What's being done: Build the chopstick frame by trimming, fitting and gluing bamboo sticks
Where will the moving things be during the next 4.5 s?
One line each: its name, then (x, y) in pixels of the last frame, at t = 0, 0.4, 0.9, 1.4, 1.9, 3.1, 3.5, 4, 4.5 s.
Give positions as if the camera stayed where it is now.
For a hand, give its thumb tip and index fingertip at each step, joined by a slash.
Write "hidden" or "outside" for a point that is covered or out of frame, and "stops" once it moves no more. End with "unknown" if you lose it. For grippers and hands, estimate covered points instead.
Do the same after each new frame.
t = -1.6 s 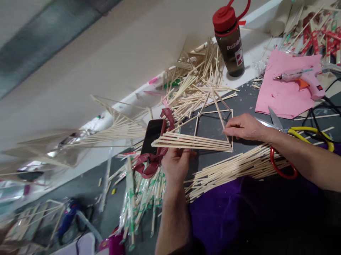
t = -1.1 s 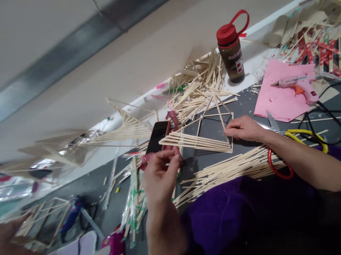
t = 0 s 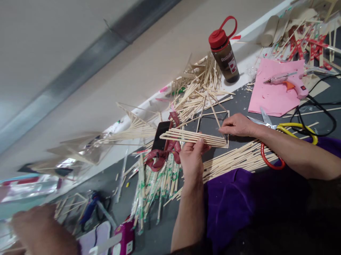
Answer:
left hand: (205, 138)/(202, 135) (209, 136)/(206, 134) (206, 156)/(204, 152) (240, 184)/(240, 171) (245, 186)/(247, 181) (241, 189)/(243, 186) (243, 189)/(244, 185) (246, 191)/(249, 187) (245, 195)/(248, 190)
right hand: (219, 131)/(224, 134) (218, 130)/(226, 135) (216, 98)/(222, 112) (208, 145)/(219, 154) (241, 149)/(244, 149) (238, 166)/(242, 157) (238, 165)/(243, 160) (237, 165)/(241, 159) (235, 160)/(236, 156)

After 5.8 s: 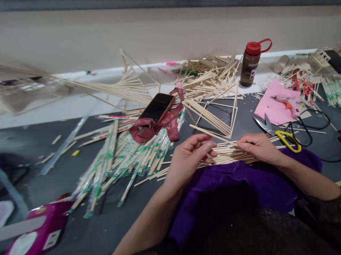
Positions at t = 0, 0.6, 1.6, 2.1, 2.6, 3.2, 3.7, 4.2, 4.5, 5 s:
bamboo chopstick: (213, 135) (196, 136) (214, 110) (216, 116) (216, 112) (206, 147) (207, 154) hidden hidden hidden
left hand: (213, 143)/(213, 138) (190, 131)/(190, 131) (181, 118)/(170, 95) (189, 117)/(182, 96) (191, 115)/(182, 95) (166, 158)/(168, 154) (178, 174)/(180, 171) (180, 180)/(185, 175) (174, 173)/(178, 167) (153, 167)/(157, 165)
right hand: (237, 145)/(237, 152) (238, 140)/(237, 146) (244, 128)/(240, 130) (242, 129)/(237, 133) (243, 128)/(239, 131) (241, 147)/(235, 148) (240, 152)/(236, 154) unknown

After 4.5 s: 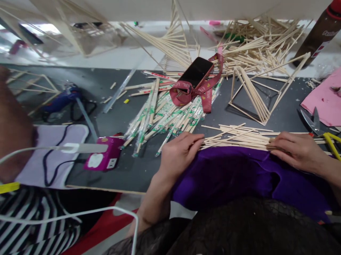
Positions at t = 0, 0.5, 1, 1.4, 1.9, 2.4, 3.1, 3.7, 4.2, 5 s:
bamboo chopstick: hidden hidden hidden (196, 136) (212, 137) (236, 139) (233, 141) (245, 136) (261, 113) (260, 86)
left hand: (205, 142)/(208, 138) (188, 131)/(191, 130) (187, 145)/(188, 145) (182, 148)/(183, 147) (199, 145)/(199, 147) (229, 151)/(228, 148) (224, 152)/(225, 149) (218, 139)/(221, 133) (223, 110)/(224, 102) (234, 63)/(235, 37)
right hand: (273, 152)/(268, 149) (273, 148)/(269, 146) (269, 148)/(266, 147) (269, 148)/(266, 147) (269, 148)/(267, 149) (270, 140)/(263, 135) (265, 132)/(258, 122) (285, 134)/(278, 138) (302, 118)/(293, 120) (286, 112)/(278, 114)

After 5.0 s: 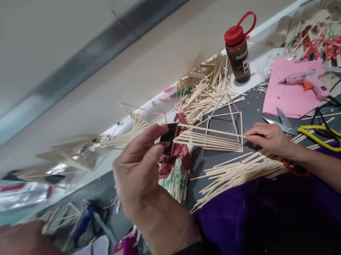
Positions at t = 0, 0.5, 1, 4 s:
bamboo chopstick: (211, 130) (216, 130) (215, 132) (209, 137)
left hand: (166, 144)/(155, 127) (182, 148)/(170, 126) (186, 144)/(177, 128) (205, 170)/(202, 166)

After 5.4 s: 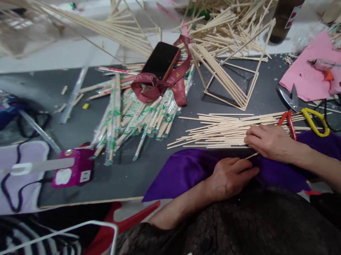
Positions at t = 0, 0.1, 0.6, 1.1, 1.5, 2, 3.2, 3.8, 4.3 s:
bamboo chopstick: hidden hidden hidden hidden hidden hidden (209, 132) (197, 117) (212, 77)
left hand: (252, 174)/(258, 171) (252, 174)/(259, 172) (252, 174)/(258, 172) (251, 173)/(257, 171) (252, 173)/(258, 171) (253, 174)/(256, 172) (251, 176)/(256, 172) (207, 117)/(208, 115) (230, 81)/(230, 78)
right hand: (251, 142)/(249, 141) (250, 143)/(247, 142) (251, 136)/(254, 138) (252, 140)/(250, 140) (252, 143)/(251, 145) (235, 140)/(235, 142) (230, 140)/(227, 143) (235, 140)/(232, 139) (254, 112)/(249, 113)

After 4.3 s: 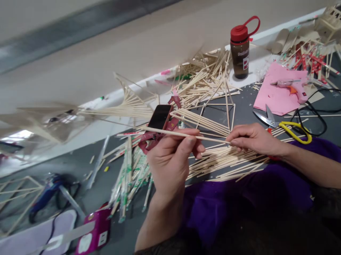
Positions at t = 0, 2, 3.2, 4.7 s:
bamboo chopstick: (184, 135) (187, 87) (205, 118) (204, 119)
left hand: (194, 137)/(196, 132) (158, 118)/(124, 92) (179, 123)/(171, 105) (179, 122)/(172, 107)
right hand: (229, 145)/(226, 146) (235, 103)/(232, 109) (231, 124)/(229, 129) (231, 127)/(229, 127)

